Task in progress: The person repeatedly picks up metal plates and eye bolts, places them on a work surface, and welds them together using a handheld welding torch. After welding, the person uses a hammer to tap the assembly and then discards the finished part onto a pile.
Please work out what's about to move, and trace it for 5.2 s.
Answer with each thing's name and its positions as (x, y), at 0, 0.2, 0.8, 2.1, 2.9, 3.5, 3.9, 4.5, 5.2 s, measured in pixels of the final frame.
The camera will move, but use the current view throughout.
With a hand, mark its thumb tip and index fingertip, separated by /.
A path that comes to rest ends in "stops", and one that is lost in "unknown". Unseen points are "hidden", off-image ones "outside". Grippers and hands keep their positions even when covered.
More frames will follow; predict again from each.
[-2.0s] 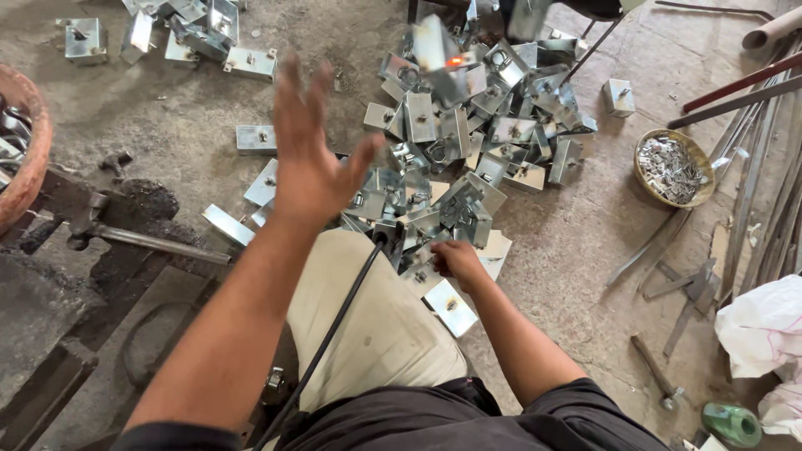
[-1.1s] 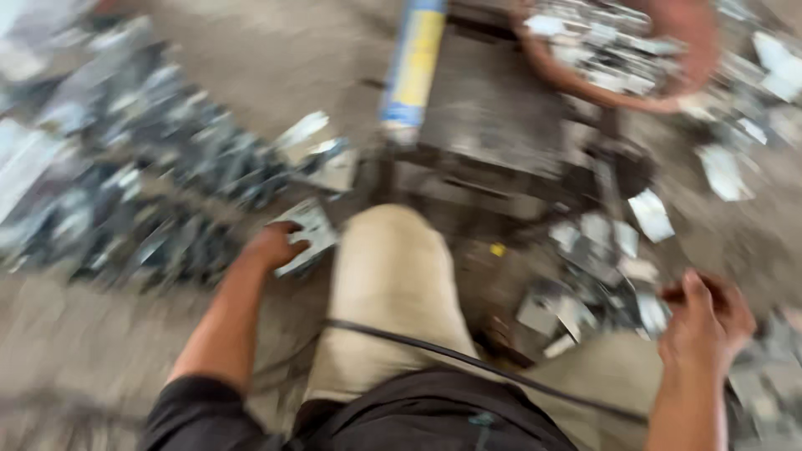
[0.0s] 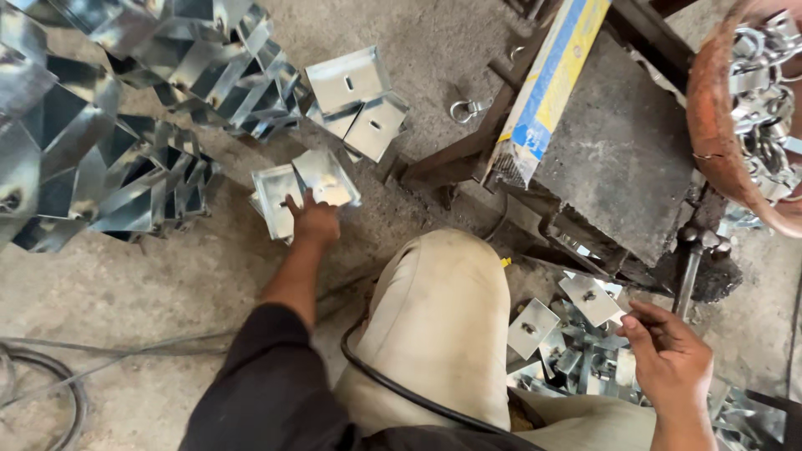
slotted rectangular metal plate: (326, 179) (352, 192) (677, 317) (618, 230) (618, 230) (618, 230) (618, 230) (595, 248) (601, 253)
metal eye ring with tab: hidden hidden hidden hidden (691, 274) (712, 298) (668, 278) (609, 224) (620, 227)
ball-peen hammer: (689, 273) (689, 273) (689, 273) (689, 273) (689, 273) (689, 273) (689, 273) (668, 276) outside
left hand: (331, 225)/(333, 215) (338, 196)/(344, 190) (643, 263)/(657, 244) (757, 210)/(754, 184) (678, 272)/(677, 260) (768, 313)/(745, 300) (706, 257)/(681, 259) (638, 204)/(630, 193) (648, 209)/(641, 195)
right hand: (629, 320)/(634, 304) (633, 320)/(639, 304) (660, 317)/(660, 304) (628, 302)/(630, 286) (632, 278)/(666, 276) (660, 301)/(653, 306) (643, 301)/(647, 294) (639, 305)/(656, 290) outside

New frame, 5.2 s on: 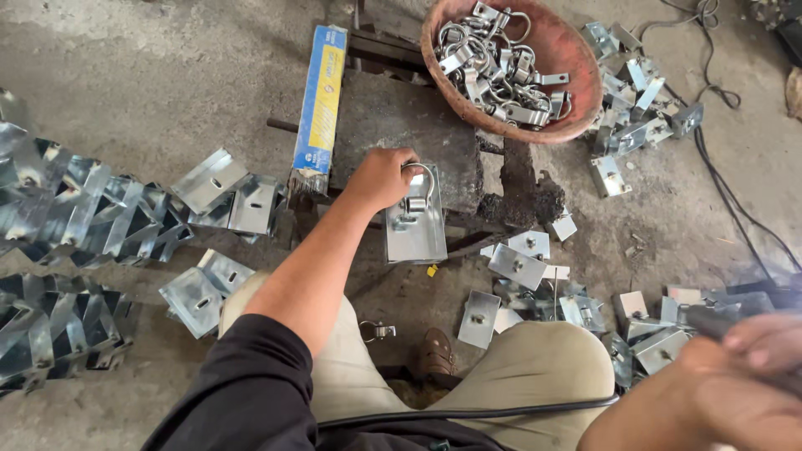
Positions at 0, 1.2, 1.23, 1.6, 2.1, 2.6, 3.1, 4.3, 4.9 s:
slotted rectangular metal plate: (415, 218) (429, 223) (430, 224) (428, 167) (433, 176) (429, 155) stops
metal eye ring with tab: (416, 192) (421, 203) (423, 205) (424, 158) (422, 164) (418, 146) (420, 145) (413, 144) (411, 145)
ball-peen hammer: (727, 328) (515, 219) (519, 215) (520, 210) (519, 218) stops
black welding torch with rod and cable: hidden hidden hidden hidden hidden (605, 399) (716, 329) (579, 259) (584, 257)
left hand: (423, 169)/(416, 162) (417, 181)/(412, 164) (418, 184)/(415, 165) (412, 217)/(414, 202) (423, 161)/(422, 155) (414, 145)/(411, 137) (412, 141)/(410, 139) (403, 139)/(406, 135) (403, 138)/(406, 134)
right hand: (699, 333)/(708, 299) (517, 260)/(529, 249) (523, 257)/(536, 245) (521, 247)/(528, 228) (529, 251)/(542, 235) (590, 375)/(576, 385) (719, 336)/(707, 317) (517, 271)/(549, 254) (521, 270)/(547, 257)

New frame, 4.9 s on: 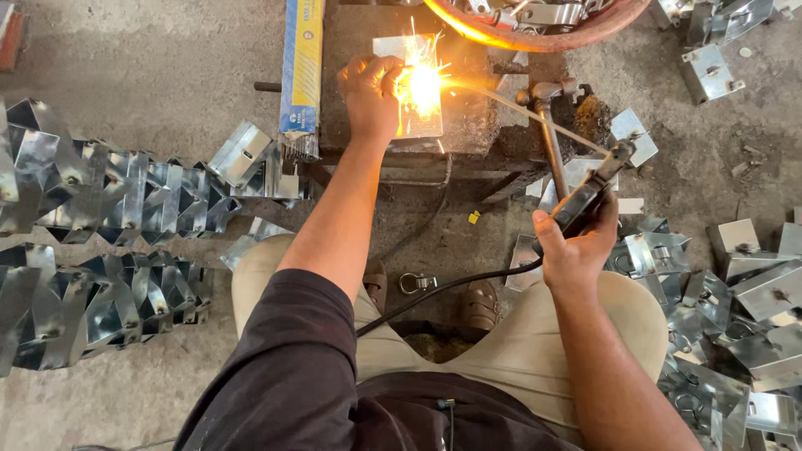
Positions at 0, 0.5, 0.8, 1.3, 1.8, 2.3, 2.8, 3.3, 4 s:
slotted rectangular metal plate: (411, 88) (411, 88) (411, 88) (411, 88) (411, 88) (411, 88) (411, 88) (402, 100) (432, 104)
metal eye ring with tab: (406, 79) (408, 79) (408, 78) (408, 78) (408, 77) (408, 77) (408, 77) (402, 83) (423, 117)
black welding torch with rod and cable: (588, 195) (580, 194) (580, 193) (580, 191) (581, 193) (577, 192) (609, 204) (615, 222) (623, 222)
left hand: (400, 72)/(401, 66) (399, 70)/(400, 64) (396, 70)/(398, 62) (389, 72)/(394, 61) (397, 69)/(394, 64) (393, 70)/(393, 69) (384, 60)/(375, 55) (447, 145)/(375, 115) (370, 150)/(446, 148)
right hand: (538, 214)/(577, 194) (536, 214)/(572, 189) (536, 216)/(575, 186) (537, 215)/(579, 182) (537, 211)/(576, 187) (534, 211)/(573, 181) (581, 206)/(616, 178) (651, 212)/(626, 201) (648, 214)/(627, 198)

